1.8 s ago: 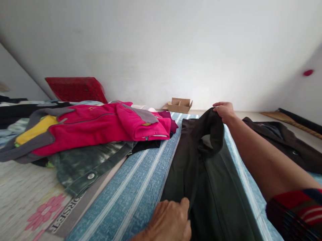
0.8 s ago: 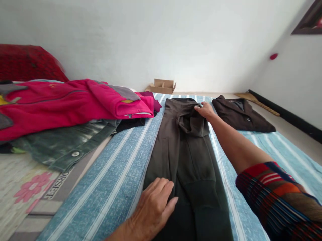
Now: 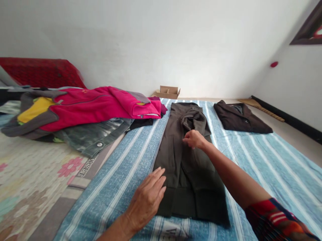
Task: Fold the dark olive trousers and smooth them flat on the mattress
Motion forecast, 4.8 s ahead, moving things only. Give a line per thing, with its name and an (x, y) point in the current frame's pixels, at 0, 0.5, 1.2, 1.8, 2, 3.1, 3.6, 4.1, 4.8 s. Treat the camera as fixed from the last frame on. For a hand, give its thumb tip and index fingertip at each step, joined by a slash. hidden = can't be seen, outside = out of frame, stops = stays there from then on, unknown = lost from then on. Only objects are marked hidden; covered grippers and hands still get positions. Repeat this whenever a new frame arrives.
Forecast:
dark olive garment: (186, 149) (184, 148) (185, 148) (184, 148) (184, 149) (181, 140) (182, 136) stops
left hand: (162, 186)/(168, 179) (165, 189)/(170, 178) (169, 185)/(175, 175) (155, 174)/(163, 165) (168, 178)/(174, 168) (177, 124)/(176, 122) (176, 112)/(175, 110) (171, 104)/(169, 102) (173, 103)/(171, 101)
right hand: (184, 141)/(186, 143) (179, 143)/(182, 146) (182, 139)/(182, 139) (182, 138)/(183, 140) (181, 139)/(182, 141) (180, 140)/(180, 137) (179, 142)/(178, 139) stops

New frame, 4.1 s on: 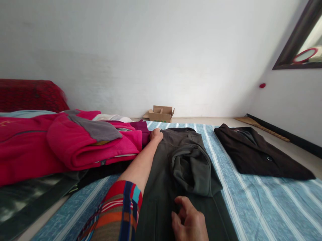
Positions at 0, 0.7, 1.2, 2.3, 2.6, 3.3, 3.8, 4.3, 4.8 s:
left hand: (164, 132)/(162, 129) (166, 130)/(164, 128) (169, 138)/(168, 134) (174, 143)/(169, 137) (176, 143)/(171, 137) (177, 144)/(172, 137) (177, 143)/(174, 137) (175, 136)/(174, 132) unknown
right hand: (174, 215)/(171, 204) (175, 214)/(171, 207) (174, 212)/(171, 208) (172, 212)/(169, 212) stops

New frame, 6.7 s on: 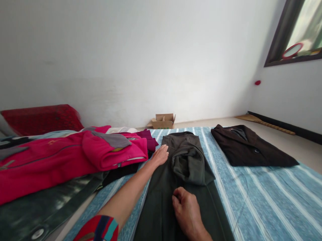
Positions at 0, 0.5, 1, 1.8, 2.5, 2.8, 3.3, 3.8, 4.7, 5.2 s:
dark olive garment: (181, 184) (181, 192) (182, 192) (184, 210) (185, 215) (186, 215) (187, 217) (187, 218) (189, 218) (186, 217)
left hand: (169, 153)/(170, 147) (167, 201)/(166, 185) (171, 209)/(168, 190) outside/(174, 212) outside/(179, 239) outside outside outside outside outside
right hand: (177, 197)/(173, 199) (177, 199)/(174, 199) (179, 201)/(175, 200) (181, 202)/(178, 200) (181, 203)/(179, 201) stops

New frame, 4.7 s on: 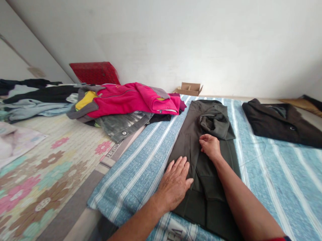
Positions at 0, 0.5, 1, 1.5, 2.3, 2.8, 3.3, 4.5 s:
right hand: (200, 141)/(199, 140) (199, 140)/(198, 141) (190, 148)/(188, 143) (188, 148)/(192, 140) (189, 148)/(192, 140) (190, 161)/(190, 150) unknown

